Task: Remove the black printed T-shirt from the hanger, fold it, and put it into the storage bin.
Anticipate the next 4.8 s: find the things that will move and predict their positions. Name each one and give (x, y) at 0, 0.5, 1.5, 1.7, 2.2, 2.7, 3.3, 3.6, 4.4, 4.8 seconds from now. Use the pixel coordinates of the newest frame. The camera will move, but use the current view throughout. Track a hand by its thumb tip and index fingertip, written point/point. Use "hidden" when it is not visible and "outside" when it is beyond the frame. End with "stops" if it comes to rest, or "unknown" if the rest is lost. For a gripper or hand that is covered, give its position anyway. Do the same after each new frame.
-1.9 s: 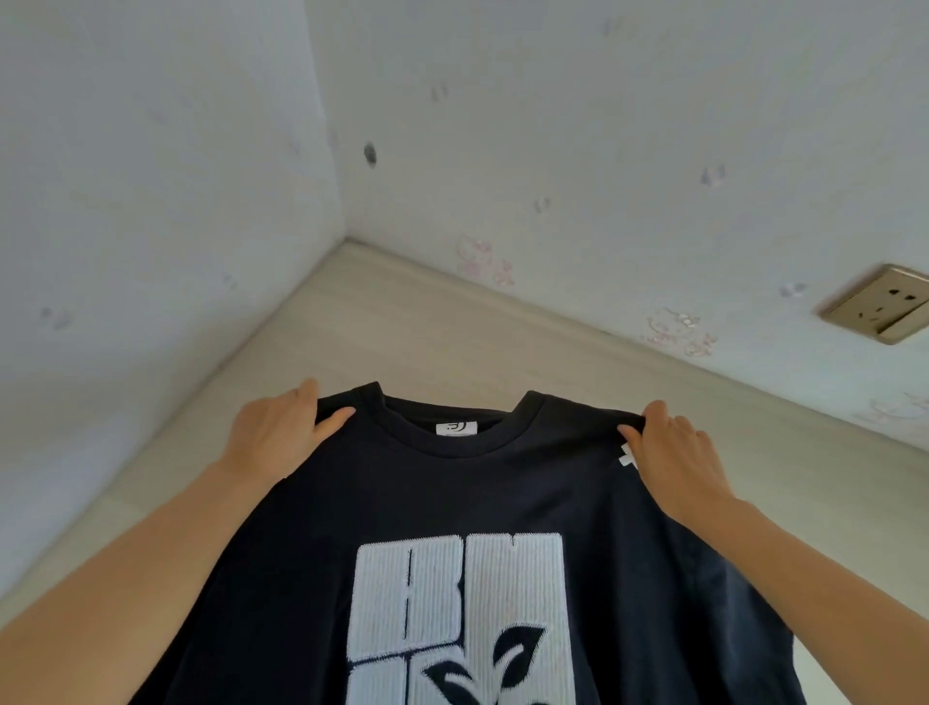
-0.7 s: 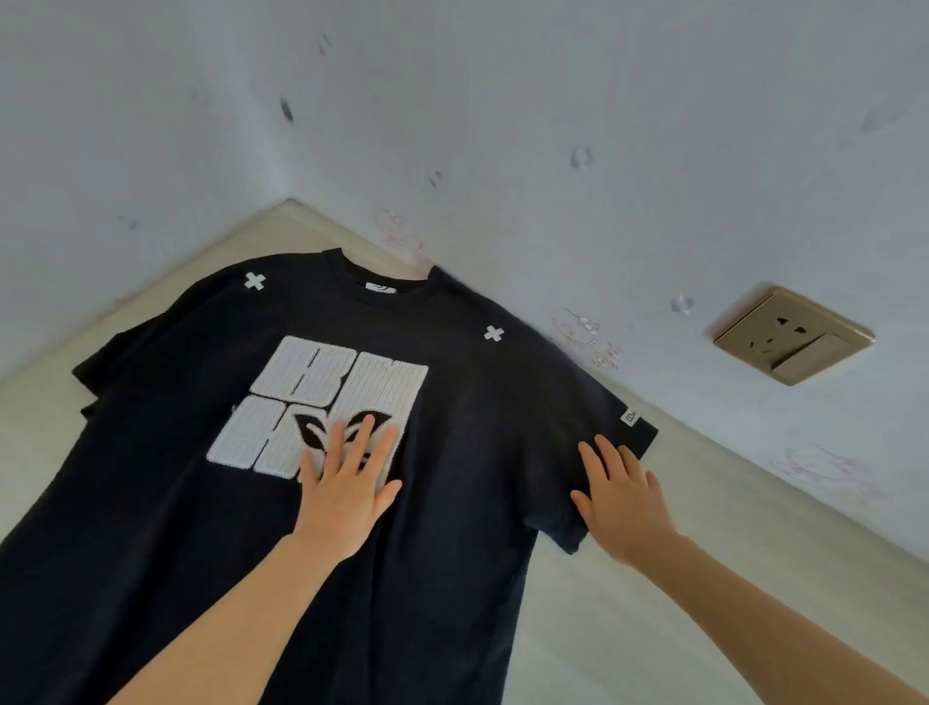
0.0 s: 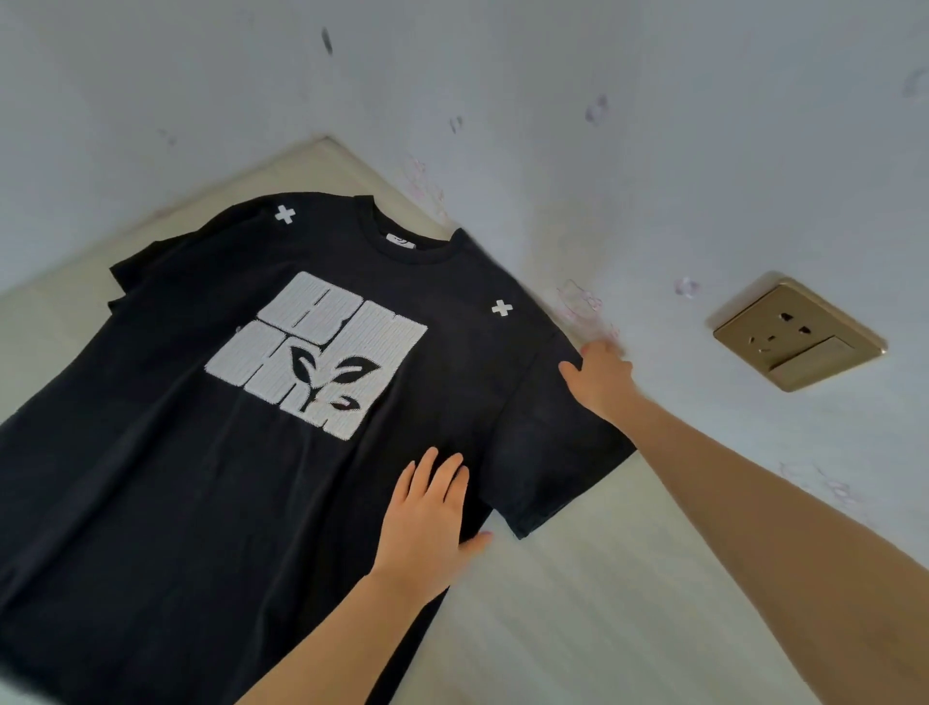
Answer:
black printed T-shirt: (276, 436) (259, 441) (190, 460) (197, 461) (192, 452) (208, 447) (214, 431) (209, 405) (231, 387) (235, 377)
left hand: (482, 533)/(455, 491) (429, 486)/(425, 486) (275, 568)/(251, 540) (232, 622)/(210, 608) (74, 603)/(68, 633) (216, 500)/(210, 463) (329, 383)/(329, 351) (259, 360)/(274, 368) (114, 295)/(126, 340) (130, 273)/(125, 268)
right hand: (564, 360)/(592, 348) (579, 334)/(579, 331) (305, 429)/(263, 416) (311, 424)/(282, 416) (266, 380)/(266, 383) (377, 326)/(382, 317) (433, 297)/(446, 302) (354, 192)/(344, 217) (238, 207)/(233, 190) (243, 179)/(249, 182)

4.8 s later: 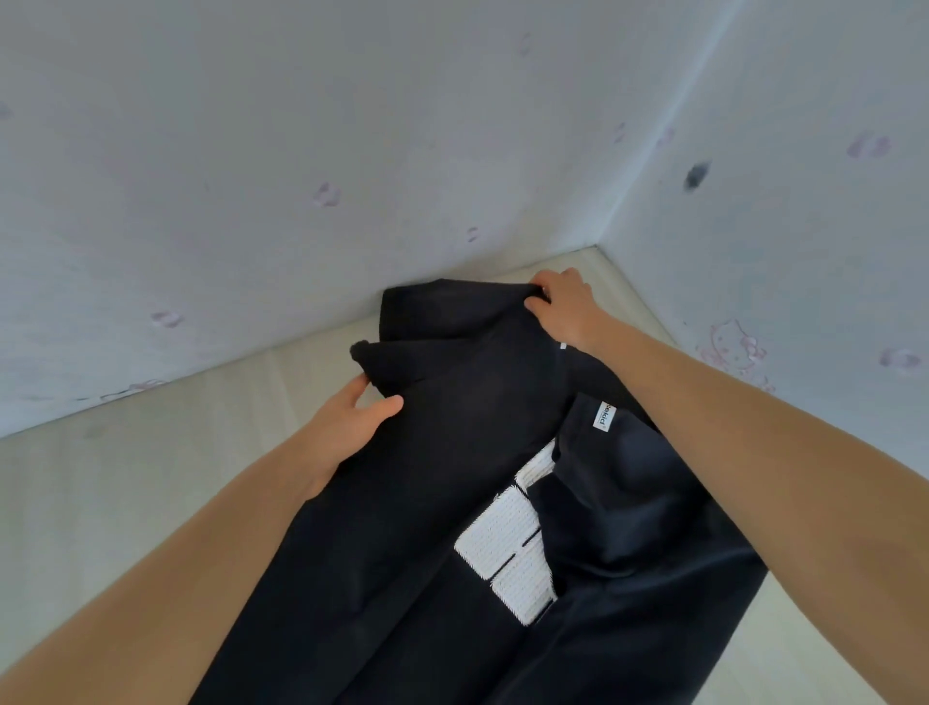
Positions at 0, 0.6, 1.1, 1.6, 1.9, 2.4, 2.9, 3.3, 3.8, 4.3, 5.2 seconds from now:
black printed T-shirt: (472, 552) (480, 629) (488, 676) (486, 674) (491, 702) outside (503, 702) (507, 649) (501, 643) (496, 636) (507, 662)
left hand: (401, 394)/(380, 369) (445, 469)/(433, 474) (381, 638)/(380, 561) (292, 694)/(264, 629) outside/(253, 701) outside outside/(450, 692) (548, 545)/(509, 516) (586, 629)/(591, 612) (574, 653)/(605, 626) outside/(591, 653)
right hand: (531, 295)/(528, 295) (665, 370)/(652, 359) (619, 502)/(596, 447) (478, 579)/(461, 555) (518, 603)/(478, 568) (538, 638)/(483, 604) (603, 521)/(577, 495) (629, 417)/(638, 393) (725, 463)/(716, 478) (741, 540)/(695, 507) (761, 601)/(770, 566)

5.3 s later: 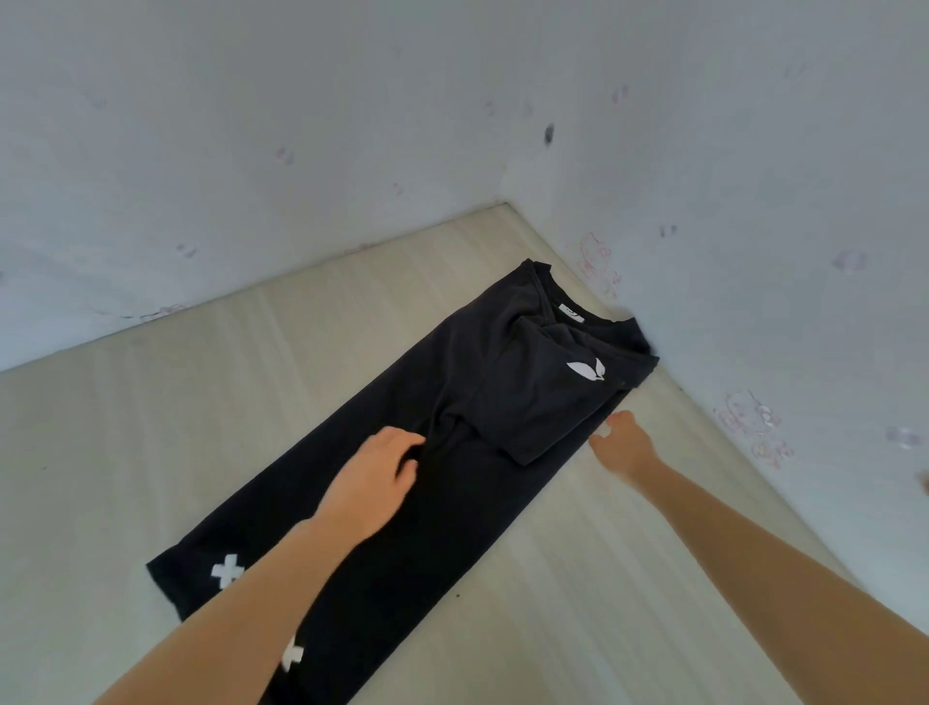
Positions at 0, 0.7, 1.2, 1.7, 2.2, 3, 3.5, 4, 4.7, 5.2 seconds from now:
black printed T-shirt: (428, 458) (401, 476) (374, 520) (338, 543) (402, 465) (454, 435) (400, 516) (286, 634) (378, 557) (397, 540)
left hand: (417, 457)/(425, 428) (233, 514)/(233, 501) (200, 579)/(202, 577) (182, 593)/(194, 596) (321, 383)/(312, 404) (318, 461)/(305, 463) (263, 577)/(290, 529) (144, 629)/(146, 616) (337, 401)/(337, 405) (363, 402)/(350, 414)
right hand: (595, 435)/(611, 421) (420, 602)/(418, 607) outside outside (516, 571)/(491, 562) (487, 575)/(498, 568) outside/(473, 627) outside (543, 536)/(544, 536) (539, 508)/(541, 523)

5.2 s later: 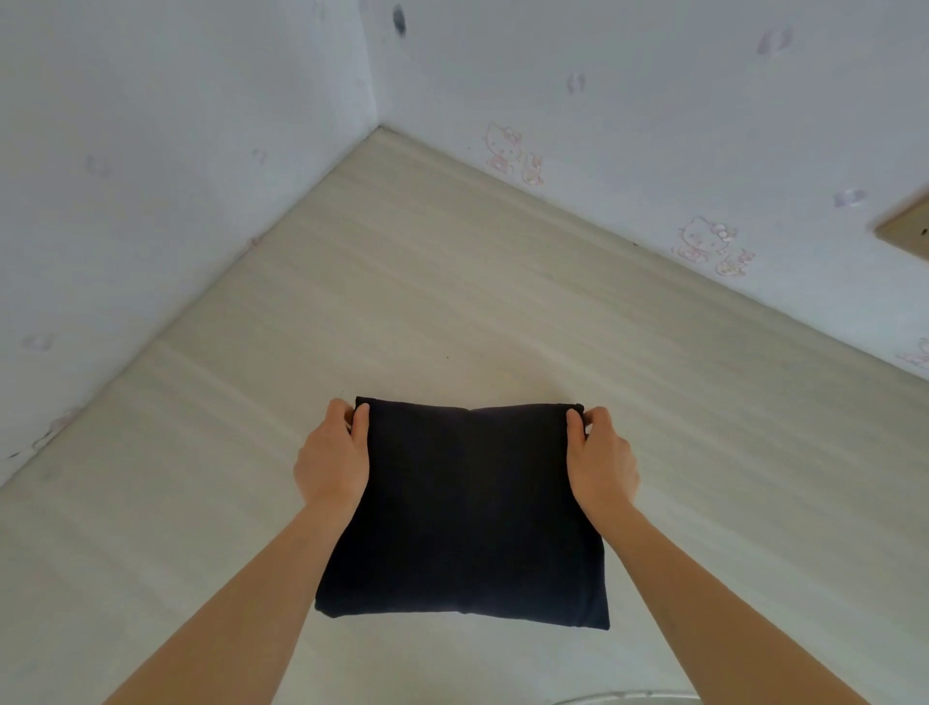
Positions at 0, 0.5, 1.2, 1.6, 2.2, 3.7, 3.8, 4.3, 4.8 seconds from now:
black printed T-shirt: (467, 512) (471, 511) outside outside outside outside outside outside outside
left hand: (358, 404)/(351, 423) (373, 462)/(367, 469) (389, 594)/(394, 605) outside outside outside outside outside outside
right hand: (578, 412)/(583, 424) (567, 466)/(579, 459) (644, 700)/(601, 699) outside outside outside outside outside outside

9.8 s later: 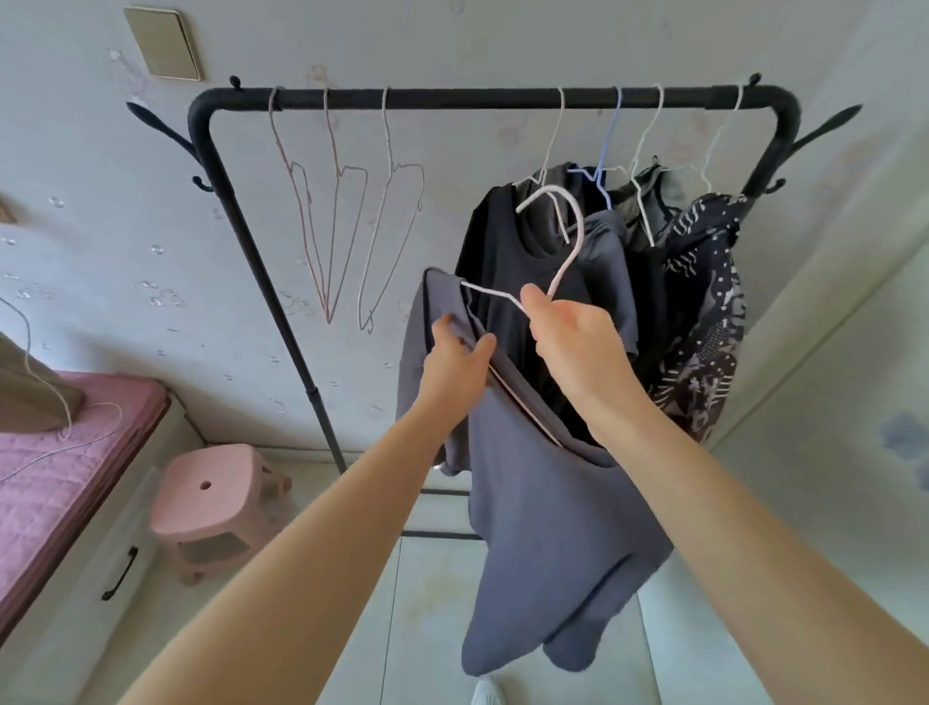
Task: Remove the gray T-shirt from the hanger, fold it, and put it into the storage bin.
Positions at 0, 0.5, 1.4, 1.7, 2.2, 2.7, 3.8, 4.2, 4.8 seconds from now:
gray T-shirt: (537, 494) (547, 553) (478, 513) (398, 497) (313, 448) (312, 426) (285, 458) (226, 457) (59, 697)
pale pink wire hanger: (534, 320) (601, 379) (553, 380) (511, 342) (475, 200) (457, 198) (435, 245) (435, 245) hidden
left hand: (490, 333)/(455, 314) (471, 355)/(461, 373) (397, 360)/(388, 386) (361, 345)/(352, 371) (275, 280)/(267, 302) (256, 268)/(243, 286) (145, 222)/(151, 255) outside unknown
right hand: (526, 285)/(562, 340) (596, 330)/(637, 380) (585, 329)/(577, 373) (523, 264)/(512, 302) (477, 165)/(467, 170) (458, 190)/(455, 190) (362, 444)/(368, 390) (274, 503)/(289, 486) (88, 571)/(70, 556)

